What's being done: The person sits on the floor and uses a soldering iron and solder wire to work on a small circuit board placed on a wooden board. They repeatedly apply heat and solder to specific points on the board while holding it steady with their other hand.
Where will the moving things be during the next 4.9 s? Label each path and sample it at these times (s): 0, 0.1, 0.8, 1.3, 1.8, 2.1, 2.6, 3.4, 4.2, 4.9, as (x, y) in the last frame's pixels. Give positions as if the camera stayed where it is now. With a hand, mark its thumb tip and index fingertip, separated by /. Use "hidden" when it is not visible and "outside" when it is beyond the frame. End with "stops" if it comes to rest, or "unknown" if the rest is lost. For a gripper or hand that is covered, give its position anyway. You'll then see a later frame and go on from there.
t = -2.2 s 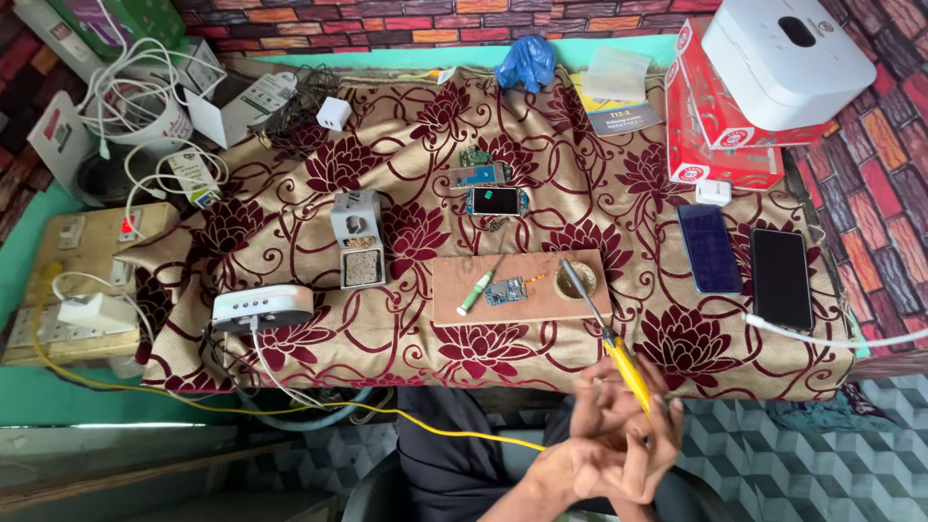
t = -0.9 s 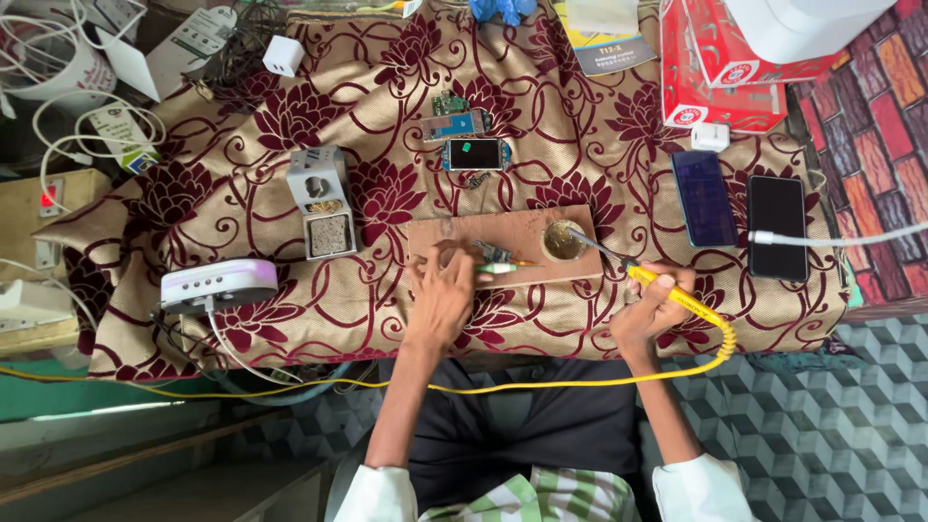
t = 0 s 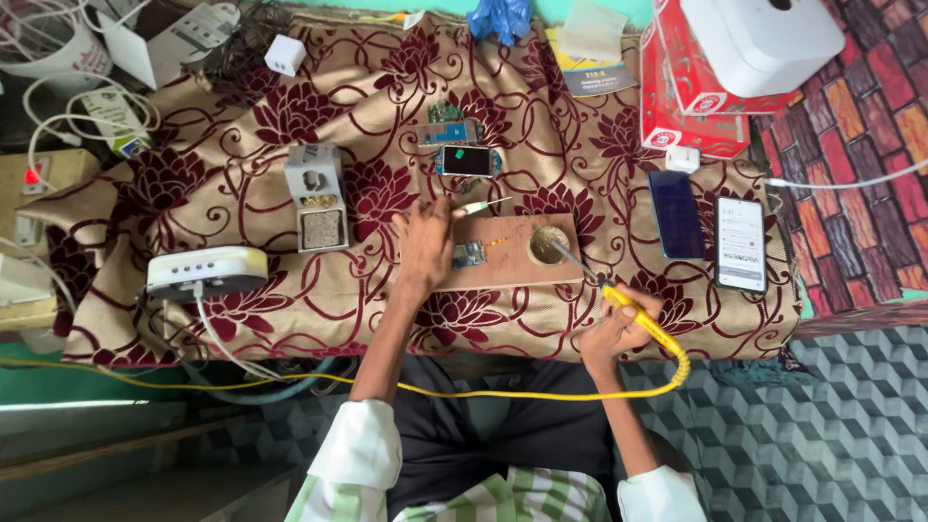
yellow soldering iron: (616, 296) (617, 296) (616, 306) (609, 309) (613, 293) (598, 281) (592, 277) (633, 294) (578, 296) (575, 291)
green and white screwdriver: (473, 209) (470, 200) (466, 246) (460, 242) (423, 241) (422, 244) (414, 247) (397, 250) (425, 249) (429, 258)
left hand: (438, 226)/(451, 217) (434, 228)/(448, 215) (435, 264)/(441, 258) (436, 254)/(443, 261) (417, 250)/(413, 247) (426, 254)/(416, 249) (417, 254)/(410, 251) (389, 248)/(398, 246) (415, 255)/(421, 249) (409, 265)/(417, 257)
right hand: (633, 304)/(624, 290) (633, 306)/(625, 292) (625, 317)/(623, 303) (617, 316)/(618, 304) (627, 296)/(620, 291) (607, 277)/(606, 277) (602, 274)/(601, 277) (677, 296)/(642, 291) (616, 304)/(586, 296) (607, 298)/(582, 287)

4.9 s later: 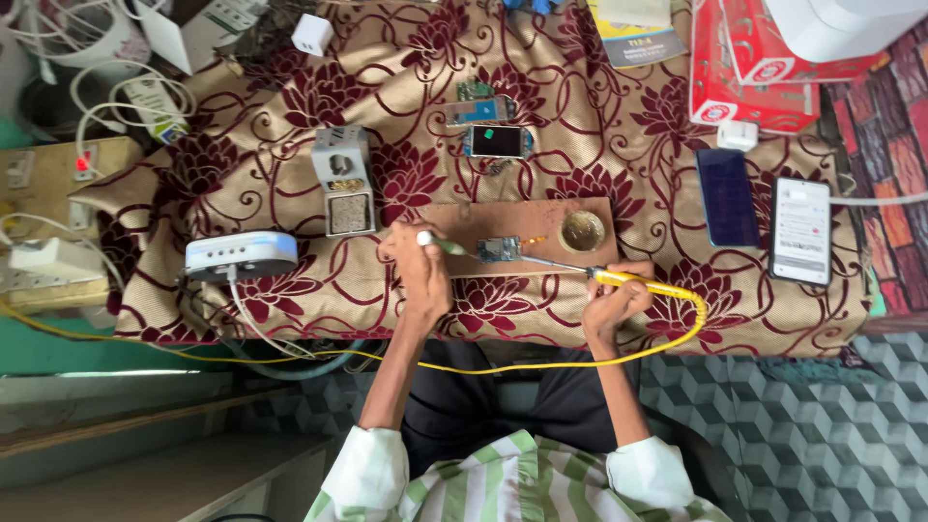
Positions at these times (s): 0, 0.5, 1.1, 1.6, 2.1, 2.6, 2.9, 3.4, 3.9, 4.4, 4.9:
yellow soldering iron: (606, 276) (605, 272) (609, 270) (605, 267) (610, 260) (600, 265) (574, 267) (568, 266) (537, 232) (539, 237) (552, 263)
left hand: (429, 247)/(439, 238) (435, 234)/(451, 227) (430, 236)/(444, 232) (443, 238)/(454, 236) (441, 243)/(452, 231) (449, 246)/(452, 223) stops
right hand: (641, 284)/(614, 271) (644, 279)/(615, 267) (661, 283)/(621, 266) (646, 273)/(619, 265) (652, 267)/(622, 254) (636, 271)/(613, 260) (597, 270)/(581, 261) (585, 253)/(572, 258) (510, 228)/(529, 238) (519, 241)/(536, 247) (541, 258)/(551, 262)

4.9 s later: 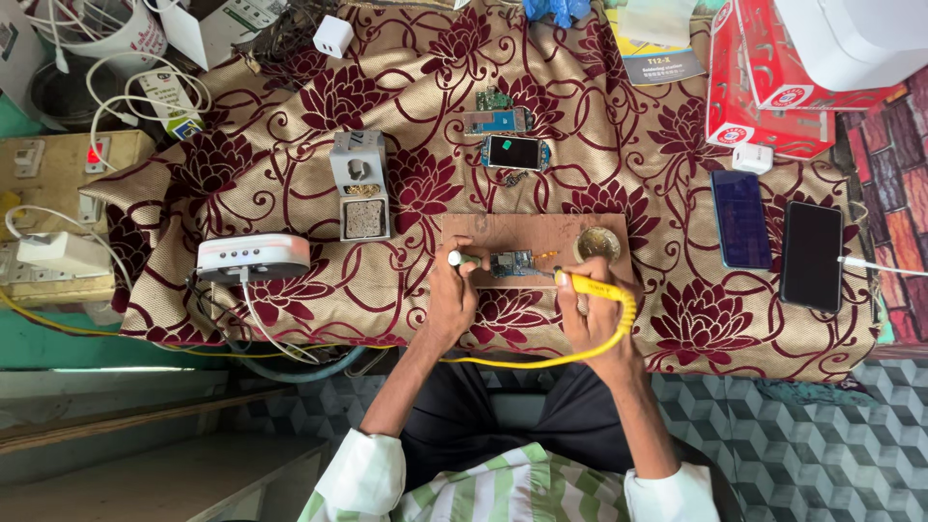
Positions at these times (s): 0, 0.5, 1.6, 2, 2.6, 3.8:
yellow soldering iron: (574, 281) (566, 315) (575, 309) (575, 316) (600, 324) (615, 318)
left hand: (465, 255)/(466, 238) (464, 254)/(466, 238) (468, 253)/(473, 247) (465, 251)/(475, 245) (468, 261)/(483, 253) (467, 260)/(477, 253)
right hand: (563, 276)/(572, 281) (558, 310)/(570, 310) (569, 309)/(580, 302) (570, 315)/(579, 310) (597, 334)/(615, 327) (621, 332)/(627, 321)

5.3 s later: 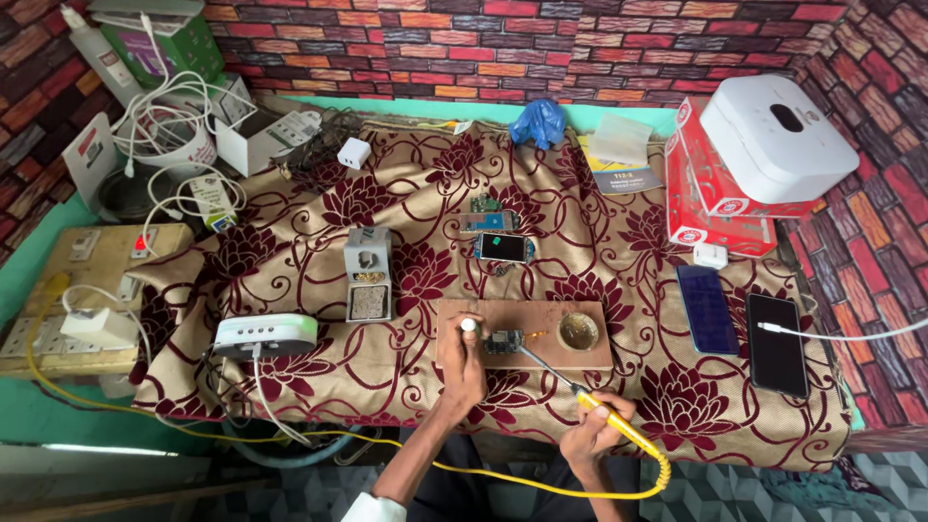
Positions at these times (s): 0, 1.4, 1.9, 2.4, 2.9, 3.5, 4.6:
yellow soldering iron: (592, 402) (567, 382) (566, 372) (567, 366) (563, 335) (554, 328) (557, 340)
left hand: (468, 332)/(477, 323) (469, 343)/(479, 317) (472, 348)/(484, 321) (471, 351)/(484, 322) (470, 352)/(484, 321) (474, 343)/(484, 324) (469, 349)/(481, 326)
right hand: (600, 406)/(598, 396) (569, 375)/(577, 381) (569, 364)/(574, 368) (567, 354)/(570, 364) (560, 325)/(566, 336) (545, 324)/(558, 326) (544, 339)/(558, 343)

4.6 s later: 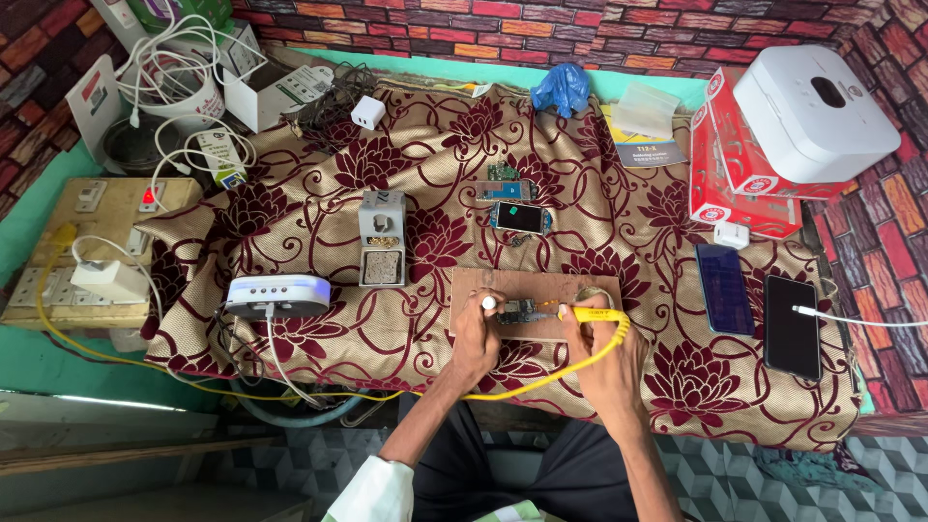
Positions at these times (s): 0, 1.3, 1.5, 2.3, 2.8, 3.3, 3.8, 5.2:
yellow soldering iron: (577, 313) (588, 321) (585, 318) (590, 322) (627, 350) (642, 353) (634, 353) (582, 357)
right hand: (564, 312)/(577, 317) (576, 314)/(586, 328) (578, 311)/(587, 323) (579, 313)/(588, 327) (633, 354)/(633, 349) (650, 353)/(651, 356) (637, 349)/(640, 351) (582, 349)/(586, 355)

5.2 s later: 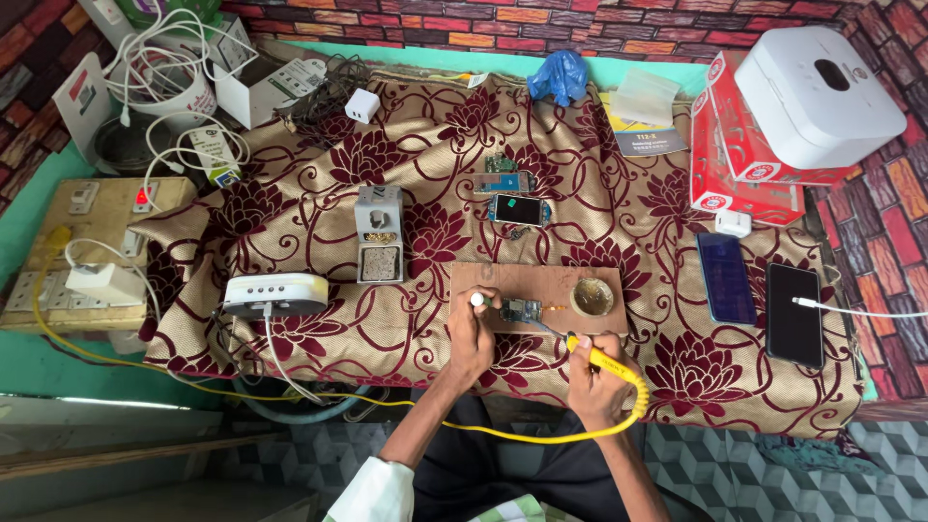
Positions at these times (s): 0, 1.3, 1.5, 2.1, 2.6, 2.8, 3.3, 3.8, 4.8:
yellow soldering iron: (583, 348) (566, 352) (572, 362) (604, 365) (642, 353) (635, 354) (643, 361) (590, 369) (598, 349)
right hand: (582, 340)/(587, 346) (559, 348)/(571, 347) (564, 359)/(577, 360) (600, 373)/(612, 356) (640, 357)/(653, 351) (634, 350)/(642, 347) (644, 360)/(651, 353) (598, 373)/(597, 362) (611, 345)/(606, 355)

